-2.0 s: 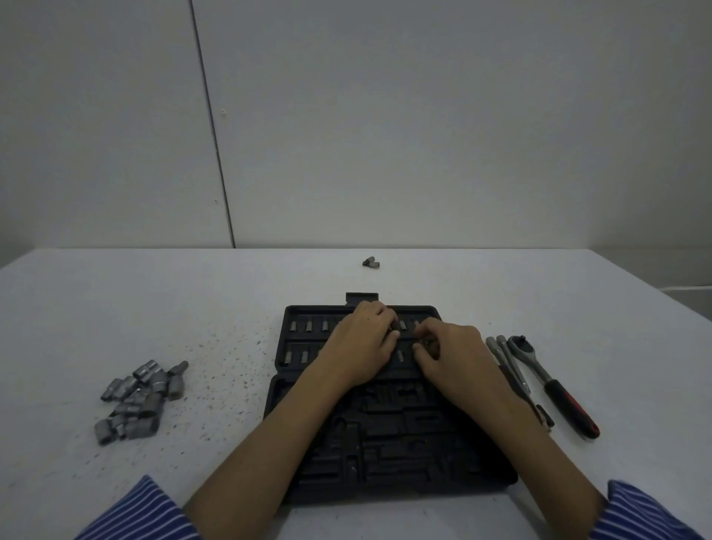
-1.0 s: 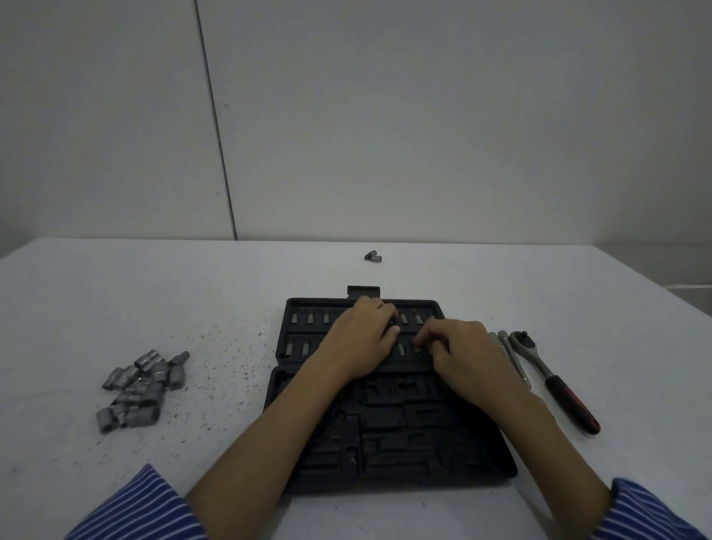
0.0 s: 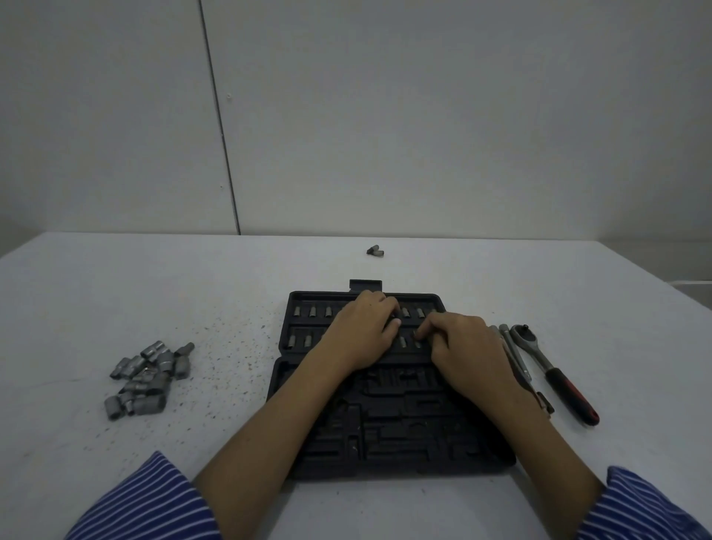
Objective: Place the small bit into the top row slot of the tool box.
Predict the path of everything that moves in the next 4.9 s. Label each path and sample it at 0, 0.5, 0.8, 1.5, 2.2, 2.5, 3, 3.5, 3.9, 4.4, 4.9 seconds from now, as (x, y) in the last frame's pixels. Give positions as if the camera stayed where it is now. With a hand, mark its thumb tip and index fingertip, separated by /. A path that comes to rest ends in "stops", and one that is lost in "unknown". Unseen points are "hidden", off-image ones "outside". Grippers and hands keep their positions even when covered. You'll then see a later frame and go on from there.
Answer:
small silver bit socket: (378, 253) (378, 253) (378, 253) (378, 253) (378, 253) (377, 251) (375, 258) (384, 263) (400, 281) (412, 310) (429, 332)
left hand: (399, 315)/(396, 307) (400, 314)/(396, 306) (400, 314)/(396, 306) (385, 275)/(380, 271) (374, 264)/(369, 279) (374, 265)/(369, 275) (373, 263)/(369, 273) (378, 266)/(375, 271) (386, 283)/(386, 273) (411, 313)/(406, 303) (411, 318)/(409, 308)
right hand: (439, 329)/(417, 334) (437, 328)/(414, 330) (433, 322)/(413, 329) (409, 280)/(395, 283) (385, 258)/(381, 251) (381, 258)/(377, 251) (383, 255)/(383, 259) (387, 264)/(387, 263) (403, 271)/(405, 285) (419, 313)/(411, 307) (428, 333)/(422, 326)

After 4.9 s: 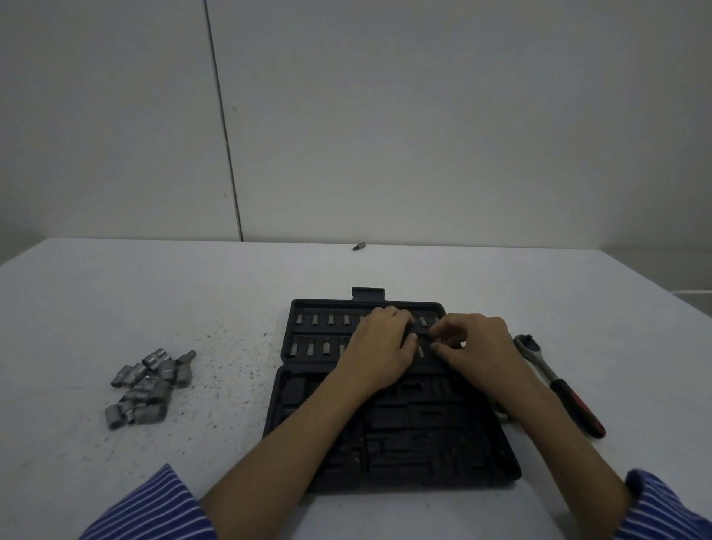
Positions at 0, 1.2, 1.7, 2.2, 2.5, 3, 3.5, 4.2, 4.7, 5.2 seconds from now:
left hand: (415, 327)/(413, 317) (416, 328)/(413, 316) (416, 328)/(413, 317) (414, 326)/(411, 317) (389, 304)/(385, 298) (355, 275)/(352, 279) (355, 262)/(353, 260) (359, 251)/(363, 245) (355, 255)/(366, 258) (351, 257)/(362, 260)
right hand: (432, 343)/(427, 336) (457, 341)/(434, 345) (455, 339)/(435, 341) (441, 328)/(423, 331) (418, 306)/(404, 307) (381, 276)/(379, 280) (379, 277)/(378, 289) stops

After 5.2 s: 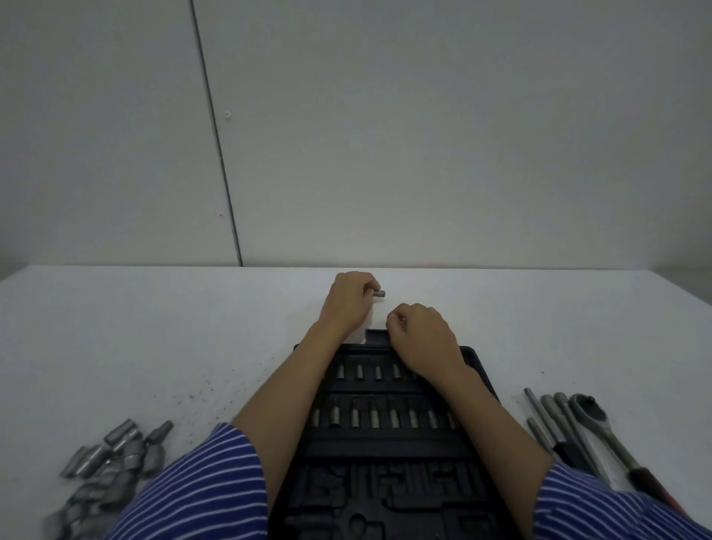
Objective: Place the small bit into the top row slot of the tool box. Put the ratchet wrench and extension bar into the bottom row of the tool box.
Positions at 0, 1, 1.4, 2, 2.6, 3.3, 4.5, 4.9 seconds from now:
small silver bit socket: (378, 294) (415, 336) (457, 374) (500, 417) (500, 426) (500, 428) hidden hidden
left hand: (362, 288)/(375, 290) (407, 330)/(412, 331) (453, 371)/(451, 363) (463, 403)/(457, 392) (465, 405)/(460, 397) (464, 404)/(458, 398) (520, 438)/(508, 420) (574, 458)/(558, 432)
right hand: (395, 313)/(394, 323) (415, 338)/(419, 331) (459, 371)/(456, 362) (492, 412)/(485, 395) (532, 419)/(492, 409) (528, 422)/(493, 415) (540, 437)/(517, 418) (618, 440)/(607, 416)

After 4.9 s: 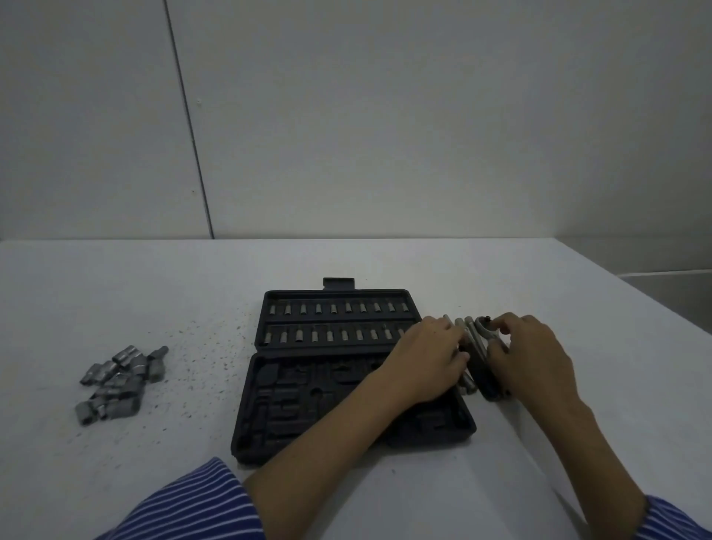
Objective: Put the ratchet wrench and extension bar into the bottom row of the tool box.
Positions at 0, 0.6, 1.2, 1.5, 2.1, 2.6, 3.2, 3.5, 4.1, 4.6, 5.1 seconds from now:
ratchet wrench with red and black handle: (511, 356) (510, 356) (479, 342) (428, 346) (364, 366) (371, 373) (369, 383) stops
left hand: (465, 345)/(458, 333) (461, 349)/(455, 347) (441, 324)/(444, 299) (394, 334)/(405, 298) (325, 362)/(335, 342) (323, 360)/(328, 342) (331, 404)/(325, 374) (331, 402)/(330, 371) (331, 399)/(333, 375) stops
right hand: (498, 336)/(495, 324) (502, 345)/(503, 335) (472, 332)/(467, 323) (413, 343)/(402, 332) (358, 365)/(341, 354) (351, 380)/(343, 363) (352, 392)/(340, 375) (350, 390)/(339, 378) (359, 387)/(346, 379) (358, 387)/(347, 378) (366, 387)/(353, 380)

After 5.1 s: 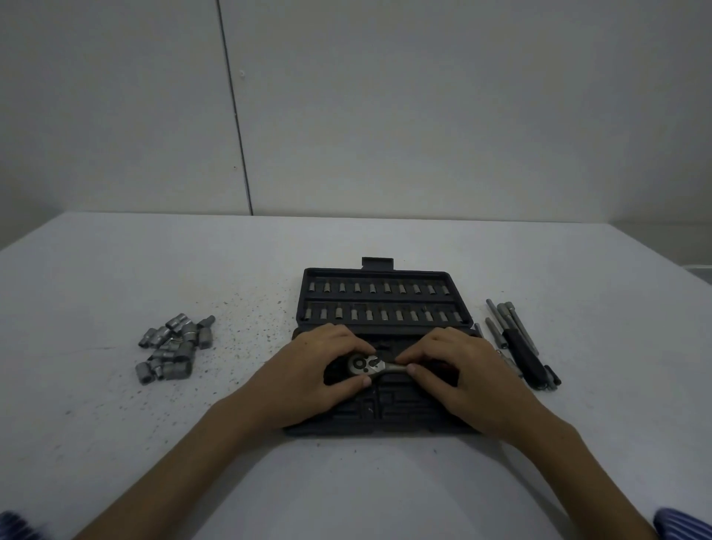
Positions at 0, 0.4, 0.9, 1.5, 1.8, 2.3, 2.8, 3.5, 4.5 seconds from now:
black-handled socket driver: (515, 340) (515, 340) (515, 340) (517, 341) (518, 340) (474, 327) (430, 362) (426, 386) (425, 385)
left hand: (377, 378)/(379, 352) (415, 370)/(418, 354) (503, 359)/(497, 340) (510, 351)/(496, 353) (507, 348)/(503, 340) (442, 315)/(452, 283) (377, 350)/(389, 338) (385, 389)/(393, 385) (386, 388)/(393, 379)
right hand: (408, 367)/(394, 359) (435, 373)/(418, 356) (504, 348)/(492, 334) (512, 349)/(517, 334) (514, 344)/(516, 332) (480, 340)/(476, 324) (443, 373)/(432, 348) (450, 392)/(432, 380) (454, 389)/(436, 375)

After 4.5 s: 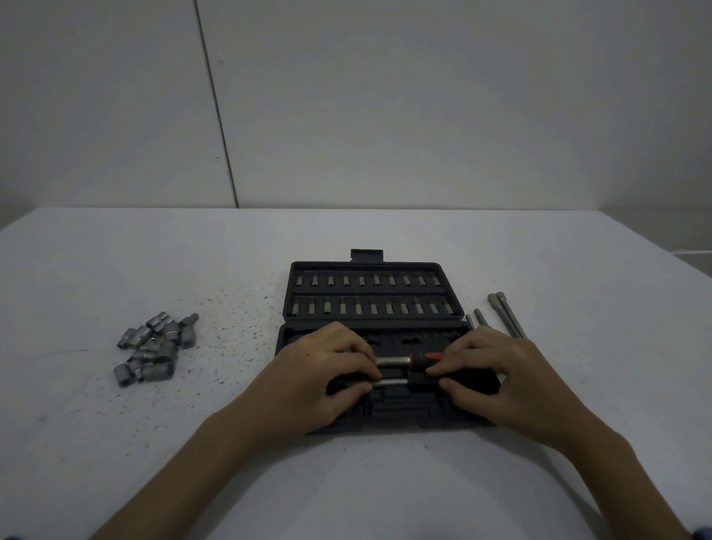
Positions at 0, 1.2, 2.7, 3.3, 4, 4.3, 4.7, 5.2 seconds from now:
long metal extension bar: (515, 333) (515, 333) (515, 332) (496, 324) (414, 353) (392, 372) (368, 406) (376, 413)
left hand: (374, 385)/(381, 375) (386, 377)/(390, 370) (498, 327)/(487, 315) (456, 297)/(465, 263) (351, 340)/(361, 330) (325, 359)/(337, 343) (303, 406)/(306, 393) (305, 417)/(306, 411)
right hand: (444, 383)/(426, 369) (443, 385)/(431, 370) (508, 321)/(512, 330) (481, 314)/(483, 312) (391, 350)/(382, 345) (386, 379)/(377, 363) (365, 411)/(360, 393) (369, 410)/(361, 405)

